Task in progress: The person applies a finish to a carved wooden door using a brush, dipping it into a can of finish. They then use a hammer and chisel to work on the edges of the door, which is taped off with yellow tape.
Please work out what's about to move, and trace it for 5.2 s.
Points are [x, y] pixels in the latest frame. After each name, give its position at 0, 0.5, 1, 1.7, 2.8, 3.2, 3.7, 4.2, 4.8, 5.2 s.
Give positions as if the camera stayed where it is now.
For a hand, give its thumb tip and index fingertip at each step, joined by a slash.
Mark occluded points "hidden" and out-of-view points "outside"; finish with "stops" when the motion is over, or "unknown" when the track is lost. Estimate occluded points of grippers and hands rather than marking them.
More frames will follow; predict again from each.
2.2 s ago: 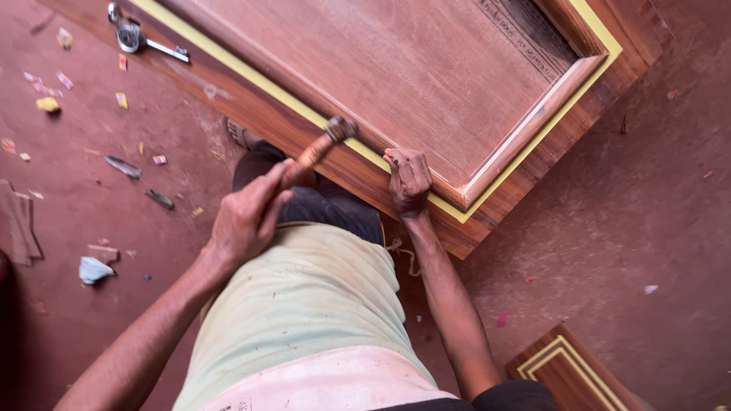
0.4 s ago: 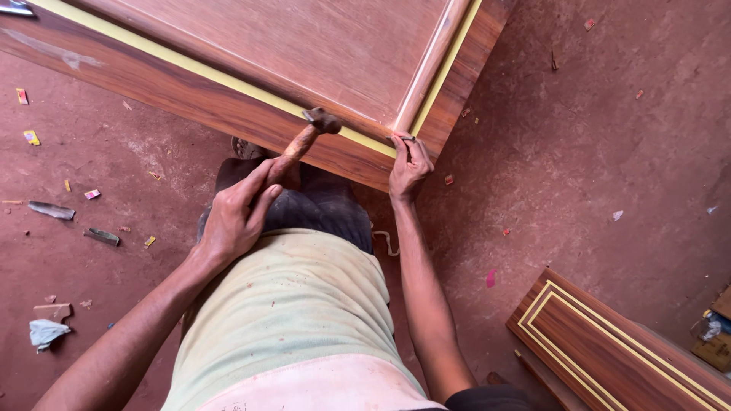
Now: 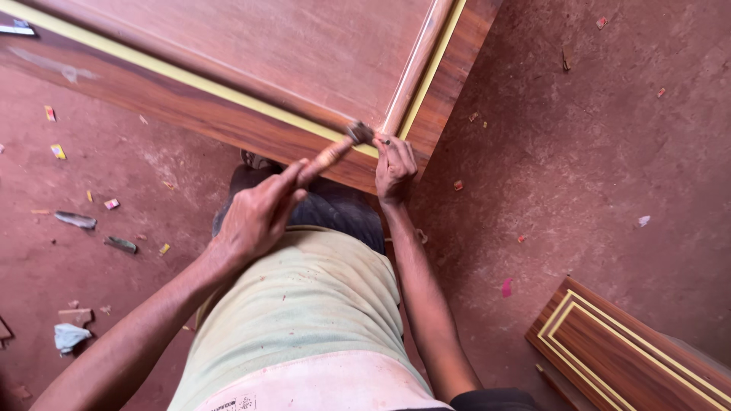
wooden-handled hammer: [320, 163] [317, 138] [306, 142] [334, 144] [298, 113] [320, 113] [360, 102] [358, 76] [338, 80] [348, 73]
small metal punch chisel: [383, 140] [385, 140] [409, 132] [402, 134] [455, 86] [435, 57] [428, 58] [418, 66] outside outside
left hand: [305, 194]/[302, 156] [301, 170]/[300, 136] [299, 171]/[292, 141] [321, 172]/[317, 138] [295, 144]/[288, 115] [316, 145]/[308, 116] [354, 130]/[349, 94] [352, 97]/[344, 74] [331, 112]/[323, 86] [341, 105]/[334, 79]
right hand: [377, 140]/[378, 137] [383, 138]/[380, 134] [399, 131]/[398, 128] [397, 133]/[395, 130] [448, 84]/[442, 83] [428, 57]/[424, 56] [422, 58]/[421, 54] [420, 62]/[419, 59] outside outside

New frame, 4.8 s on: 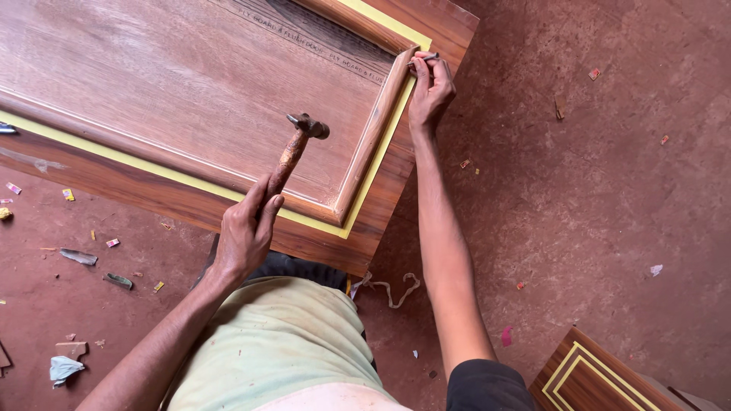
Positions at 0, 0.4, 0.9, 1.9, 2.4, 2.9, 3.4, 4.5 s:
wooden-handled hammer: [286, 166] [295, 160] [379, 92] [305, 98] [394, 68] [252, 95] [223, 120] [309, 33]
small metal punch chisel: [425, 58] [423, 56] [419, 48] [409, 32] [400, 39] [402, 12] [353, 3] [337, 7]
left hand: [277, 196]/[272, 171] [286, 190]/[282, 165] [351, 136]/[347, 86] [301, 130]/[293, 106] [369, 99]/[360, 53] [254, 127]/[247, 101] [228, 149]/[219, 126] [300, 59]/[289, 15]
right hand: [422, 55]/[417, 53] [416, 55]/[414, 55] [417, 63]/[413, 62] [405, 33]/[403, 35] [398, 40]/[398, 33] [401, 9]/[394, 6] outside/[346, 1] outside

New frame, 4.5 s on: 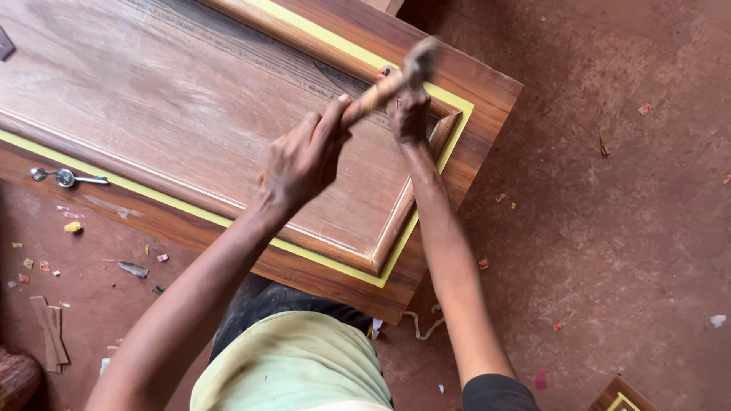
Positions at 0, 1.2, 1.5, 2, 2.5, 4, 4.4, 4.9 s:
wooden-handled hammer: [360, 108] [180, 109] [193, 104] [226, 42] [178, 71] outside [117, 65] [34, 74]
small metal punch chisel: [385, 73] [358, 55] [354, 52] [350, 49] [345, 46] [275, 21] [315, 10] outside
left hand: [350, 130]/[344, 94] [168, 136]/[167, 108] [182, 132]/[180, 101] [208, 86]/[172, 27] [169, 105]/[174, 82] [100, 35]/outside [109, 95]/[108, 70] [33, 103]/[26, 76]
right hand: [386, 61]/[384, 56] [357, 52]/[354, 55] [351, 52]/[348, 53] [335, 56]/[335, 56] [345, 44]/[340, 43] [274, 20]/[276, 21] [309, 8]/[306, 9] outside

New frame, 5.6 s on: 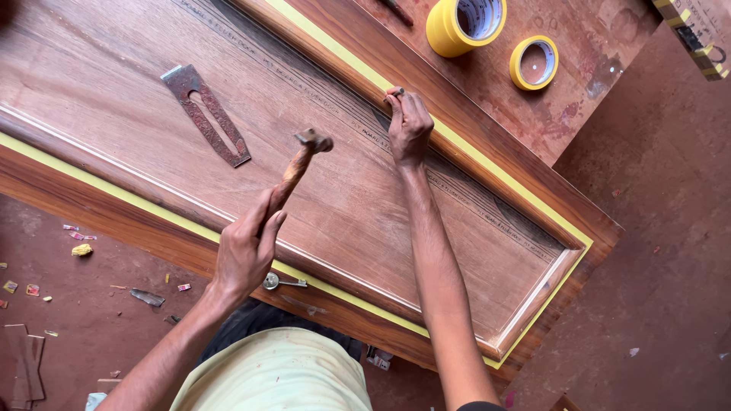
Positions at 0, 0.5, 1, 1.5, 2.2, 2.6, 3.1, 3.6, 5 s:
wooden-handled hammer: [287, 185] [337, 122] [210, 165] [181, 171] [259, 62] [134, 109] [119, 143] [139, 129] [49, 93]
small metal punch chisel: [395, 94] [387, 94] [369, 60] [329, 28] [313, 40] [339, 13] outside outside outside
left hand: [284, 212]/[275, 180] [333, 141]/[331, 108] [215, 190]/[210, 161] [183, 200]/[172, 173] [248, 76]/[241, 28] [141, 139]/[134, 110] [124, 173]/[109, 145] [145, 156]/[131, 128] [66, 117]/[45, 90]
right hand: [391, 96]/[388, 92] [387, 102]/[388, 92] [368, 58]/[364, 55] [324, 26]/[321, 29] [307, 39]/[310, 36] [337, 10]/[330, 10] outside outside outside

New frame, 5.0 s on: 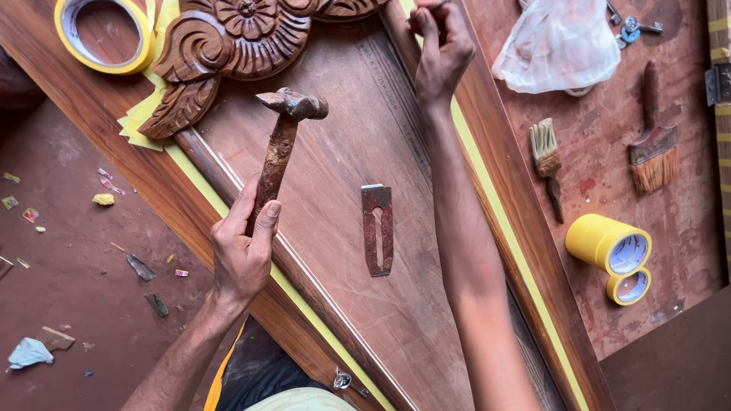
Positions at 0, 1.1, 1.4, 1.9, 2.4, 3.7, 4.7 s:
wooden-handled hammer: [272, 174] [437, 18] [360, 64] [271, 117] [337, 54] [214, 361] [176, 336]
small metal punch chisel: [420, 11] hidden hidden [413, 18] hidden [415, 106] hidden
left hand: [277, 201]/[268, 167] [366, 70]/[361, 1] [299, 69]/[290, 24] [270, 153]/[261, 113] [322, 94]/[317, 46] [210, 348]/[219, 332] [165, 317]/[172, 317]
right hand: [424, 9]/[418, 8] [414, 11]/[413, 12] [431, 8]/[429, 11] [425, 8]/[419, 10] [421, 15]/[416, 13] [402, 106]/[394, 113] [313, 284]/[299, 280]

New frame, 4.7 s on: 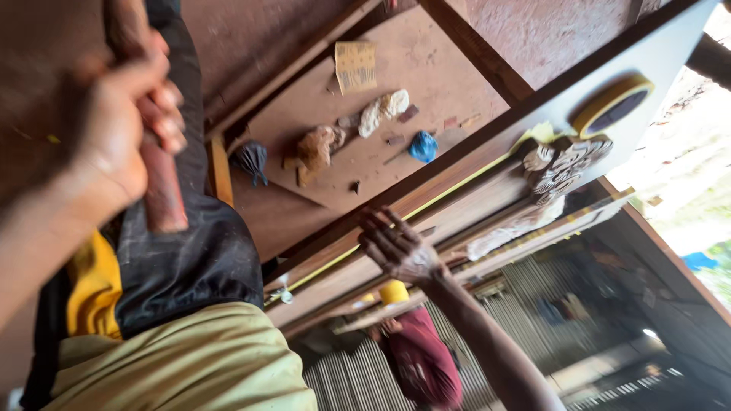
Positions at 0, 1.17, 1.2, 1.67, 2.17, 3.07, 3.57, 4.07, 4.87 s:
wooden-handled hammer: [143, 97] [155, 128] [154, 129] [127, 113] [15, 226] outside outside outside outside
small metal punch chisel: hidden hidden hidden hidden hidden hidden hidden [92, 364] [151, 338]
left hand: [156, 57]/[156, 63] outside/[151, 6] outside/[153, 5] [105, 20]/[100, 56] outside outside outside outside outside
right hand: [371, 247]/[365, 233] [668, 55]/[659, 50] [686, 42]/[678, 33] [460, 186]/[455, 182] [259, 332]/[254, 326] [154, 397]/[156, 378] [121, 406]/[128, 395] [89, 372]/[95, 369] [148, 339]/[154, 341]

